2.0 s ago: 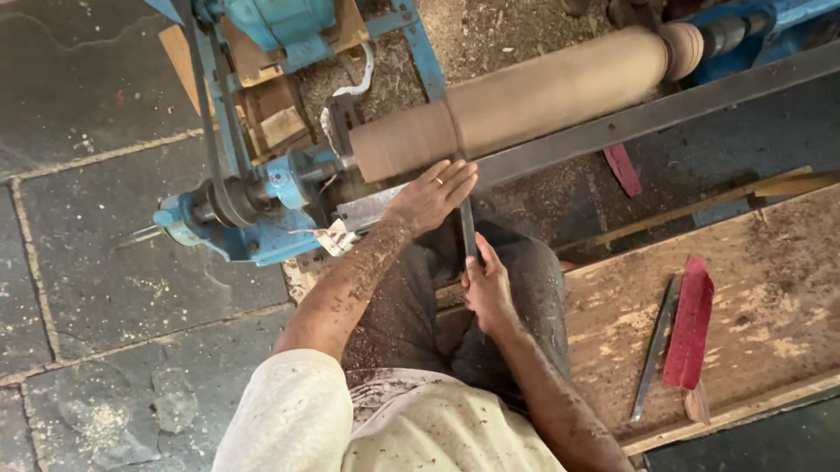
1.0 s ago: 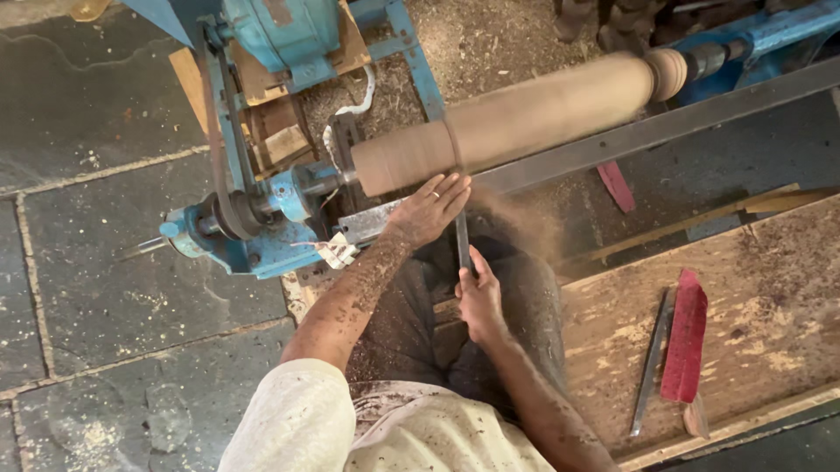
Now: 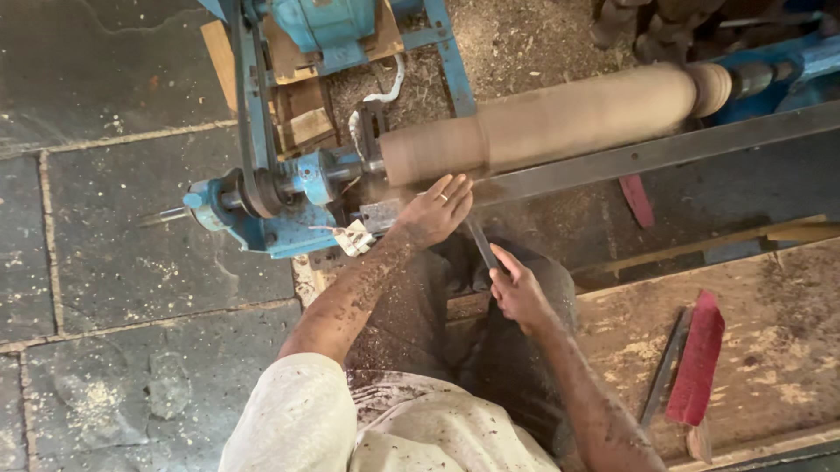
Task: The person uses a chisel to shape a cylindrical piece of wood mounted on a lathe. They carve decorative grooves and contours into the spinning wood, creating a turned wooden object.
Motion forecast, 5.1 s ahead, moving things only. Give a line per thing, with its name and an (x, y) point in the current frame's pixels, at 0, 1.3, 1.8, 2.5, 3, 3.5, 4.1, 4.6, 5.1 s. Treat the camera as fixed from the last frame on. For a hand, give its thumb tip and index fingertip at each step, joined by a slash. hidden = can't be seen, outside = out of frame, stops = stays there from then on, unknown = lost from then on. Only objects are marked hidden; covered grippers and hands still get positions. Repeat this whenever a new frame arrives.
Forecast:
long flat steel chisel: (483, 245) (476, 243) (489, 239) (473, 240) (465, 242) (460, 240) (448, 243) (457, 243) (448, 242)
left hand: (457, 219)/(467, 192) (457, 217)/(470, 189) (457, 211)/(463, 186) (459, 211)/(476, 184) (435, 215)/(446, 187) (436, 216)/(450, 188) (429, 215)/(443, 188) stops
right hand: (489, 272)/(487, 248) (477, 273)/(481, 249) (501, 266)/(498, 241) (470, 269)/(475, 247) (472, 267)/(469, 245) (466, 270)/(467, 249) (448, 273)/(452, 251) (466, 266)/(461, 245) (451, 271)/(452, 249)

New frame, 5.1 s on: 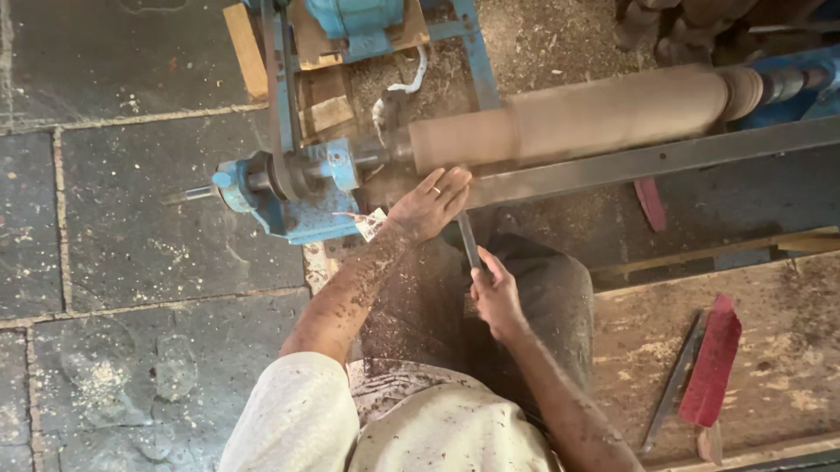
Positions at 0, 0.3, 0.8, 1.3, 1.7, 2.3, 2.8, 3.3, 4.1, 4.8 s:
long flat steel chisel: (470, 241) (464, 241) (456, 242) (457, 244) (450, 244) (459, 243) (464, 243) (460, 244) (459, 245) (465, 241)
left hand: (449, 213)/(465, 185) (454, 213)/(469, 185) (438, 212)/(446, 187) (439, 212)/(450, 186) (440, 213)/(455, 189) (438, 215)/(444, 188) (439, 216)/(442, 191) (442, 216)/(456, 187) stops
right hand: (472, 270)/(473, 249) (456, 272)/(463, 252) (460, 272)/(461, 248) (462, 273)/(463, 252) (443, 275)/(450, 253) (467, 273)/(465, 252) (474, 268)/(470, 248) (463, 274)/(465, 253) (458, 276)/(463, 254) (472, 271)/(471, 253)

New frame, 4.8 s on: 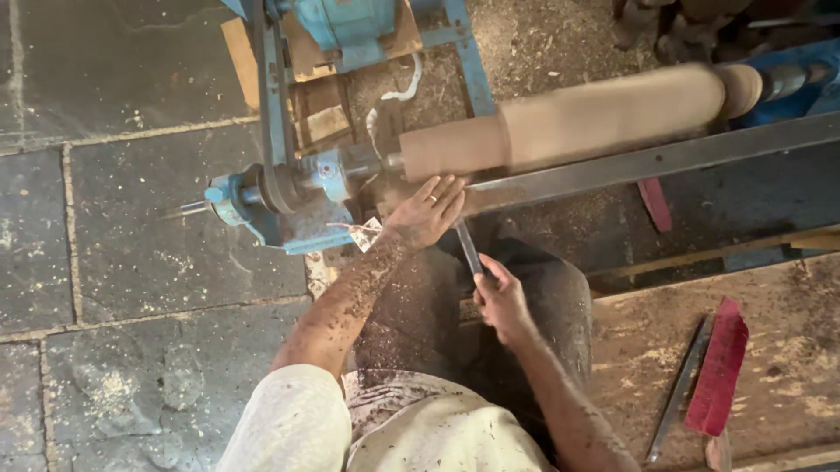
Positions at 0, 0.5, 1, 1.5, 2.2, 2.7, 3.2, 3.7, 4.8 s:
long flat steel chisel: (469, 246) (465, 246) (500, 244) (504, 243) (519, 241) (521, 237) (459, 275) (450, 263) (458, 247)
left hand: (448, 220)/(460, 191) (462, 220)/(478, 192) (490, 218)/(511, 193) (487, 215)/(496, 190) (485, 214)/(487, 189) (483, 214)/(485, 192) (341, 282)/(308, 260) (412, 231)/(442, 210) (436, 217)/(444, 192)
right hand: (476, 277)/(475, 258) (458, 275)/(464, 258) (495, 272)/(502, 249) (509, 275)/(509, 251) (533, 266)/(527, 241) (541, 258)/(530, 236) (456, 297)/(463, 278) (453, 294)/(457, 267) (463, 279)/(467, 253)

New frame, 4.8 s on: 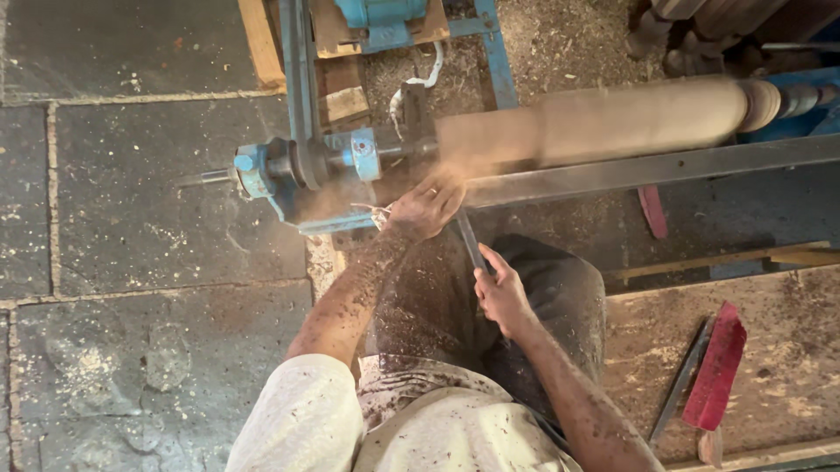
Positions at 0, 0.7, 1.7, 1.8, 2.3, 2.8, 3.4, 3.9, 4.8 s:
left hand: (450, 208)/(460, 183) (453, 209)/(469, 185) (446, 205)/(459, 180) (447, 199)/(451, 186) (454, 192)/(459, 176) (452, 205)/(459, 178) (453, 206)/(459, 178) (453, 205)/(466, 182) (456, 211)/(460, 179)
right hand: (474, 272)/(477, 247) (462, 281)/(471, 256) (468, 271)/(472, 248) (467, 271)/(473, 248) (471, 267)/(475, 242) (471, 267)/(475, 244) (472, 267)/(475, 243) (464, 278)/(469, 251) (458, 281)/(464, 256)

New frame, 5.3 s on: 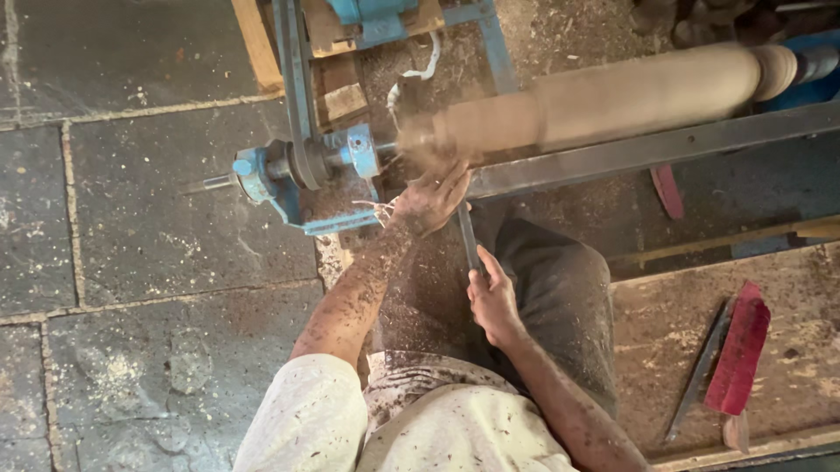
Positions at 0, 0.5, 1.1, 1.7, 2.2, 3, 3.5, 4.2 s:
left hand: (468, 207)/(465, 171) (467, 207)/(463, 171) (470, 203)/(463, 168) (468, 204)/(461, 169) (469, 205)/(460, 168) (401, 243)/(393, 221) (461, 218)/(478, 197) (460, 211)/(476, 191)
right hand: (471, 274)/(476, 249) (471, 271)/(477, 247) (473, 268)/(478, 244) (475, 266)/(478, 242) (478, 266)/(479, 242) (470, 291)/(474, 268) (481, 289)/(488, 264) (481, 283)/(489, 260)

